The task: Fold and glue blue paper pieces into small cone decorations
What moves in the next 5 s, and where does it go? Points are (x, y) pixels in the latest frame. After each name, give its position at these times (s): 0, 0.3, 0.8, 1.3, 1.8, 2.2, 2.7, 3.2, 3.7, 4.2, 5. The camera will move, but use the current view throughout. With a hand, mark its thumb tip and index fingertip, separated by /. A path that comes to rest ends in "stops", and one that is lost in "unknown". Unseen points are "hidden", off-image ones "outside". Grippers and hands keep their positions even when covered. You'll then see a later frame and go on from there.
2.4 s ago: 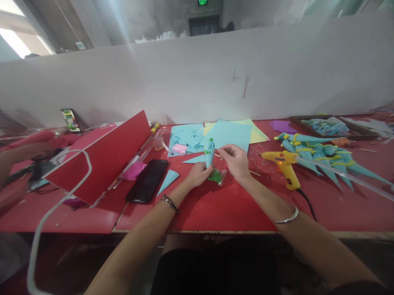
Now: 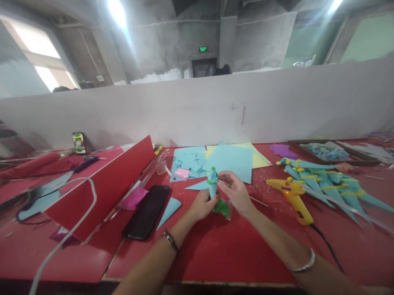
blue paper cone with green trim: (213, 184) (212, 183) (207, 182) (204, 182) (205, 183) (204, 182) (208, 185) (212, 186) (211, 184) (211, 185) (220, 190)
plastic bag of green clay: (222, 208) (222, 208) (213, 203) (212, 206) (213, 199) (213, 198) (215, 197) (215, 195) (206, 186) stops
left hand: (218, 196)/(216, 201) (215, 194)/(212, 199) (210, 191)/(209, 197) (207, 188)/(208, 194) (207, 189)/(207, 194) (207, 189)/(208, 196) (209, 192)/(209, 197) (211, 193)/(209, 195) (213, 193)/(209, 197) (214, 194)/(214, 199) (231, 205)/(232, 202)
right hand: (219, 182)/(220, 177) (226, 184)/(224, 187) (223, 206)/(221, 200) (220, 206)/(213, 191) (219, 194)/(219, 194) (216, 198)/(213, 199) (216, 199)/(214, 201) (218, 194)/(218, 198) (233, 184)/(232, 191) (232, 187)/(232, 190) (232, 189)/(229, 185)

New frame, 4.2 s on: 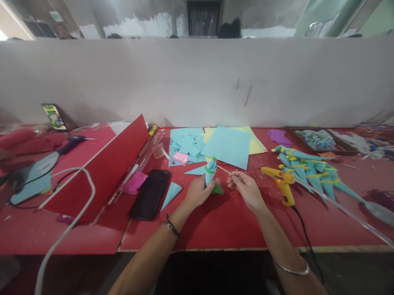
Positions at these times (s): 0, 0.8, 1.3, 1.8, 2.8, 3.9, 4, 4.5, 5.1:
blue paper cone with green trim: (210, 172) (219, 179) (220, 179) (224, 181) (224, 181) (224, 182) (224, 182) (224, 182) (210, 168)
left hand: (213, 181)/(211, 184) (230, 193)/(229, 188) (232, 195)/(227, 197) (233, 201)/(229, 200) (233, 200)/(232, 198) (233, 202)/(230, 201) (233, 202)/(230, 201) (233, 202)/(230, 201) (219, 182)/(217, 184)
right hand: (231, 176)/(229, 178) (231, 178)/(227, 174) (234, 176)/(232, 175) (235, 176)/(233, 174) (230, 181)/(226, 179) (229, 181)/(225, 180) (229, 181)/(225, 180) (230, 180)/(227, 180) (225, 183)/(218, 178)

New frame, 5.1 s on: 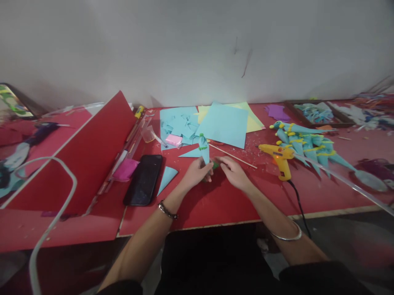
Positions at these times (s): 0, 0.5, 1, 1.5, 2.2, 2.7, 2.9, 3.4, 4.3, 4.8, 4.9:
blue paper cone with green trim: (204, 149) (202, 149) (204, 149) (205, 149) (204, 150) (208, 153) (208, 155) stops
plastic bag of green clay: (214, 166) (213, 173) (215, 176) (221, 175) stops
left hand: (215, 163)/(212, 165) (211, 161)/(209, 164) (212, 164)/(210, 166) (214, 165)/(211, 167) (216, 164)/(215, 168) (217, 163)/(221, 169) (211, 158)/(222, 169) (216, 161)/(220, 172) (219, 163)/(218, 171) stops
right hand: (221, 164)/(214, 159) (218, 169)/(213, 166) (217, 172)/(216, 173) (231, 155)/(228, 155) (227, 157)/(222, 157) (226, 158)/(222, 155) (226, 158)/(222, 158) (231, 155)/(226, 157) (230, 155)/(231, 154) (217, 154)/(214, 153) (215, 154)/(212, 152)

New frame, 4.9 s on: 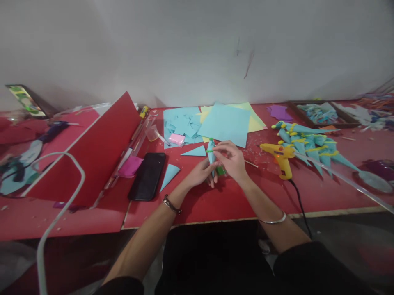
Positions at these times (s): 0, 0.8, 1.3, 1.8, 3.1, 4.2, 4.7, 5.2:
right hand: (215, 151)/(212, 150) (217, 152)/(215, 149) (231, 149)/(226, 149) (226, 167)/(220, 162) (232, 141)/(226, 148) (226, 149)/(223, 147) (227, 149)/(226, 148) (221, 152)/(219, 152)

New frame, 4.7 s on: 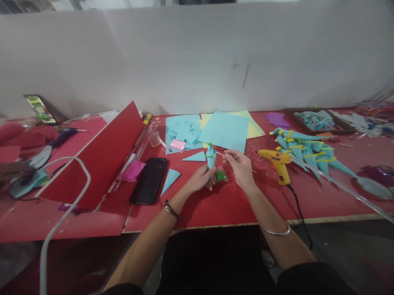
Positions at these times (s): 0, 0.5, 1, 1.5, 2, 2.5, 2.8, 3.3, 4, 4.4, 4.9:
blue paper cone with green trim: (211, 157) (211, 158) (212, 158) (214, 159) (213, 157) (216, 157) (217, 157) (216, 158) (215, 158) (213, 154) (195, 145)
left hand: (218, 167)/(215, 176) (218, 167)/(215, 175) (219, 168)/(216, 175) (219, 170)/(216, 176) (218, 168)/(217, 176) (215, 165)/(214, 182) (216, 165)/(215, 181) (216, 165)/(214, 181) (213, 164)/(213, 181) (213, 163)/(214, 177) (205, 157)/(204, 163)
right hand: (226, 154)/(226, 153) (221, 158)/(219, 157) (218, 157)/(214, 156) (219, 157)/(216, 153) (233, 160)/(230, 159) (225, 175)/(220, 171) (225, 174)/(223, 174) (241, 163)/(239, 162) (227, 145)/(224, 147) (226, 143)/(221, 140) (224, 149)/(219, 147)

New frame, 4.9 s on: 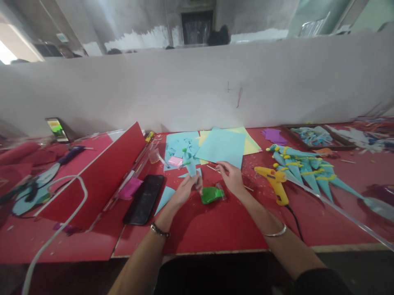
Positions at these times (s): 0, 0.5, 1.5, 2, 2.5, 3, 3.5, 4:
blue paper cone with green trim: (191, 163) (197, 153) (218, 161) (217, 161) (218, 162) (215, 165) (208, 162) (194, 159)
left hand: (200, 176)/(200, 181) (195, 157)/(204, 168) (219, 170)/(218, 180) (218, 170)/(218, 181) (219, 171)/(217, 181) (222, 174)/(219, 174) (215, 169)/(215, 169) (203, 165)/(201, 168)
right hand: (220, 166)/(216, 165) (216, 169)/(215, 169) (225, 163)/(222, 161) (224, 163)/(220, 160) (222, 162)/(222, 154) (218, 165)/(216, 157) (214, 173)/(211, 159) (219, 208)/(205, 190)

